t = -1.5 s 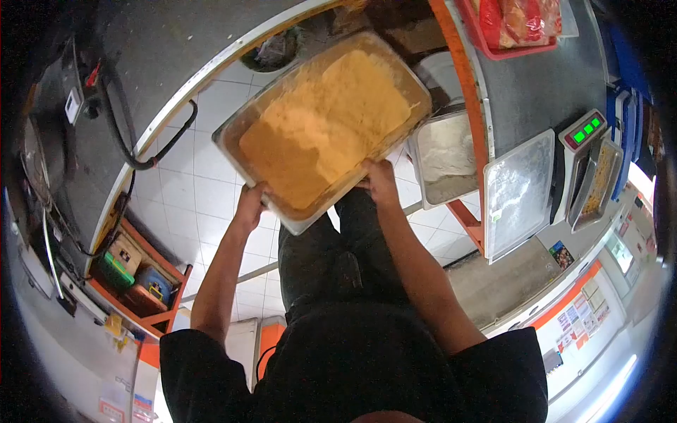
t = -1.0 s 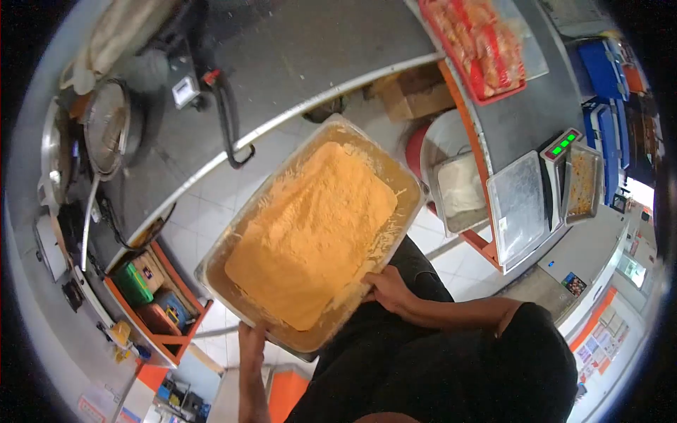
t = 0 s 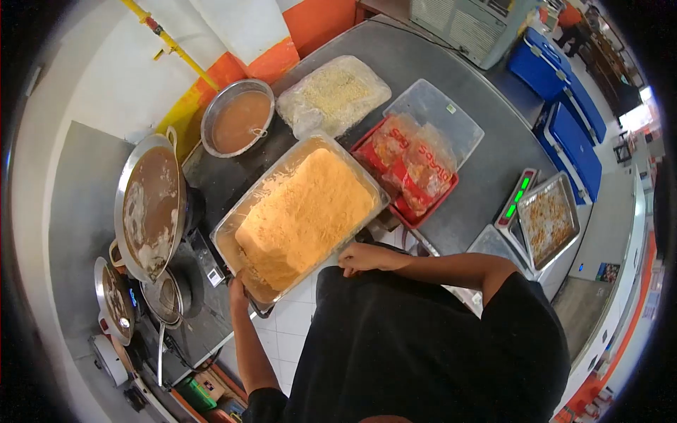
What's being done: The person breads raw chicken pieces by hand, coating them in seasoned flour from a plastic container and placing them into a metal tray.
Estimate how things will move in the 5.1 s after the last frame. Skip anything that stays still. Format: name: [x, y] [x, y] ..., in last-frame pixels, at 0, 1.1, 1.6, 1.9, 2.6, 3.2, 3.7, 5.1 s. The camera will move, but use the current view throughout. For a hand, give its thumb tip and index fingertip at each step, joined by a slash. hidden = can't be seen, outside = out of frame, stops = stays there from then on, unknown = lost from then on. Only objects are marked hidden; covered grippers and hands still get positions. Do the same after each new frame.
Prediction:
plastic container of seasoned flour: [300, 219] [302, 204] [302, 204] [302, 204] hidden hidden hidden hidden
left hand: [240, 270]/[245, 270] [316, 193]/[306, 175] [354, 206]/[345, 185] [419, 344]/[441, 309] [470, 381]/[470, 374] [510, 413]/[510, 409] outside unknown
right hand: [338, 260]/[342, 268] [335, 154]/[316, 164] [372, 144]/[378, 135] [473, 313]/[487, 277] outside outside unknown

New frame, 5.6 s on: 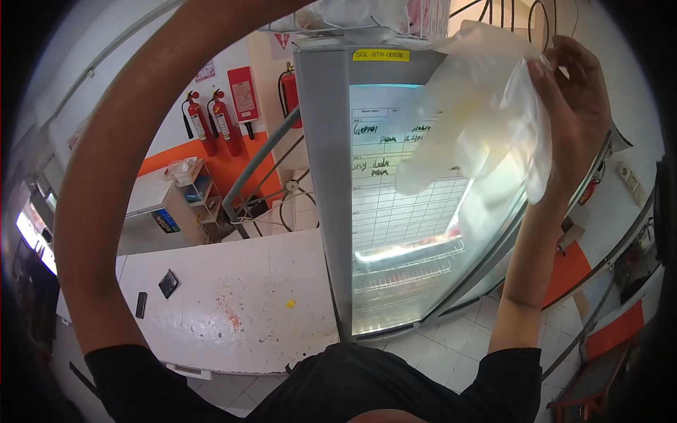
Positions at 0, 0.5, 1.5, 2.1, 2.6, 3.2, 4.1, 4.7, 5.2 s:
clear plastic glove: [481, 122] [476, 178] [362, 313] [373, 302] [352, 352] [283, 371] outside outside hidden
clear plastic glove: hidden hidden [193, 349] [324, 372] hidden hidden hidden hidden hidden
left hand: outside outside [178, 309]/[192, 298] [311, 364]/[313, 365] [295, 320]/[279, 323] [251, 367]/[246, 354] outside outside unknown
right hand: [539, 66]/[553, 38] [536, 126]/[560, 98] [379, 262]/[382, 251] [407, 285]/[411, 282] [375, 337]/[376, 328] [281, 348]/[283, 334] [345, 405]/[324, 394] outside unknown

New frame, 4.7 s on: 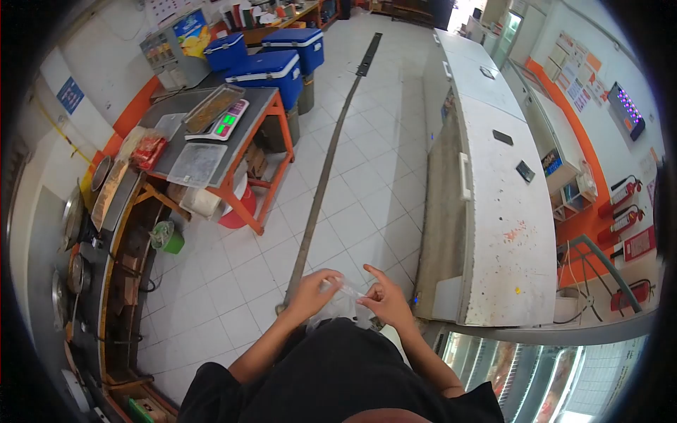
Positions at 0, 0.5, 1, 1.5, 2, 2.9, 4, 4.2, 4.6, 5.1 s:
clear plastic glove: [344, 301] [206, 264] [143, 248] [100, 210] [84, 188] [90, 162] [89, 161] [81, 165] hidden hidden
left hand: [339, 286]/[339, 276] [185, 288]/[187, 289] [131, 245]/[136, 246] [103, 213]/[104, 215] [84, 200]/[84, 200] [88, 176]/[87, 174] [89, 172]/[88, 174] [91, 173]/[90, 173] [99, 176]/[99, 173] [96, 165]/[94, 160]
right hand: [365, 302]/[366, 270] [180, 289]/[170, 263] [148, 234]/[141, 227] [102, 215]/[97, 209] [82, 188]/[83, 185] [90, 160]/[91, 161] [78, 163]/[85, 152] [72, 161]/[73, 153] [69, 140]/[74, 133] [100, 168]/[103, 170]

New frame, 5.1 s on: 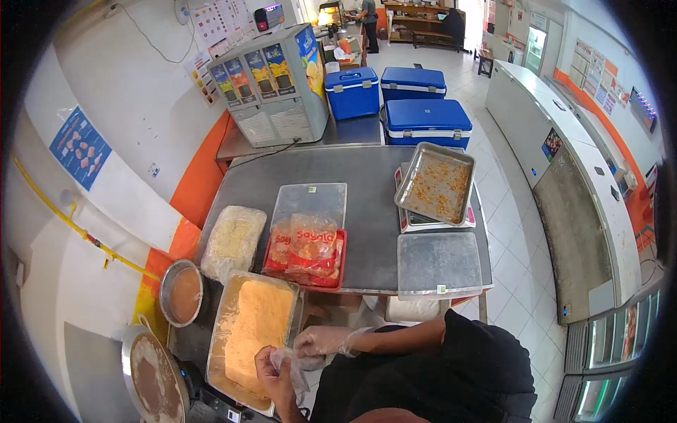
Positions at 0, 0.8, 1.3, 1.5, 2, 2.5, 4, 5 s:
clear plastic glove: [296, 367] [297, 366] [312, 383] [315, 374] [316, 375] [317, 367] [308, 367] [268, 382]
left hand: [286, 357]/[269, 348] [279, 382]/[286, 385] [291, 388]/[302, 390] [302, 387]/[306, 388] [281, 387]/[299, 371] [301, 386]/[308, 382] [318, 379]/[319, 381] [261, 399]/[255, 373]
right hand: [300, 355]/[302, 354] [291, 334]/[298, 338] [299, 370]/[300, 370] [292, 344]/[303, 348] [300, 342]/[310, 352] [311, 322]/[317, 333] [314, 360]/[299, 362] [297, 390]/[287, 392]

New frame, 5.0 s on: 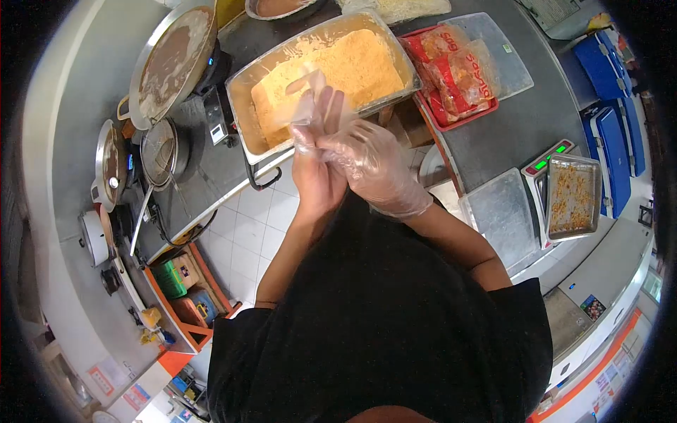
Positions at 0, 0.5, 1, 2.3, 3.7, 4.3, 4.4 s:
red-printed bag of raw chicken: [463, 80] [463, 80] [463, 80] [463, 80] [458, 50] [472, 46] [471, 46]
clear plastic glove: [317, 116] [300, 137] [256, 116] hidden hidden hidden hidden
left hand: [288, 129]/[312, 93] [242, 141]/[292, 89] [208, 106]/[249, 71] [303, 19]/[314, 22] [462, 16]/[474, 24] [504, 45]/[494, 42] [507, 46]/[501, 41]
right hand: [337, 158]/[325, 150] [312, 187]/[302, 188] [269, 189]/[268, 179] [498, 81]/[505, 96] [499, 24]/[512, 19] [551, 33]/[533, 27] [528, 41]/[511, 39]

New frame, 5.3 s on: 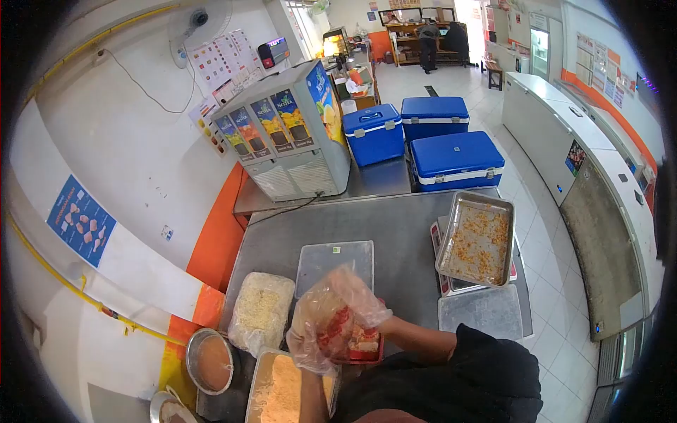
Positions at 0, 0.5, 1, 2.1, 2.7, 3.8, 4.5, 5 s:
red-printed bag of raw chicken: [326, 323] [330, 329] [318, 368] [293, 378] [300, 387] [350, 339] [346, 342] [336, 344]
left hand: [310, 321]/[310, 314] [313, 326]/[298, 311] [308, 378]/[305, 359] [287, 377]/[282, 365] [283, 382]/[281, 368] [322, 345]/[324, 342] [336, 344]/[331, 328] [336, 354]/[335, 344]
right hand: [320, 291]/[314, 283] [327, 326]/[319, 311] [350, 362]/[337, 360] [298, 361]/[284, 352] [321, 355]/[312, 350] [354, 330]/[347, 327] [334, 356]/[329, 345] [339, 352]/[329, 344]

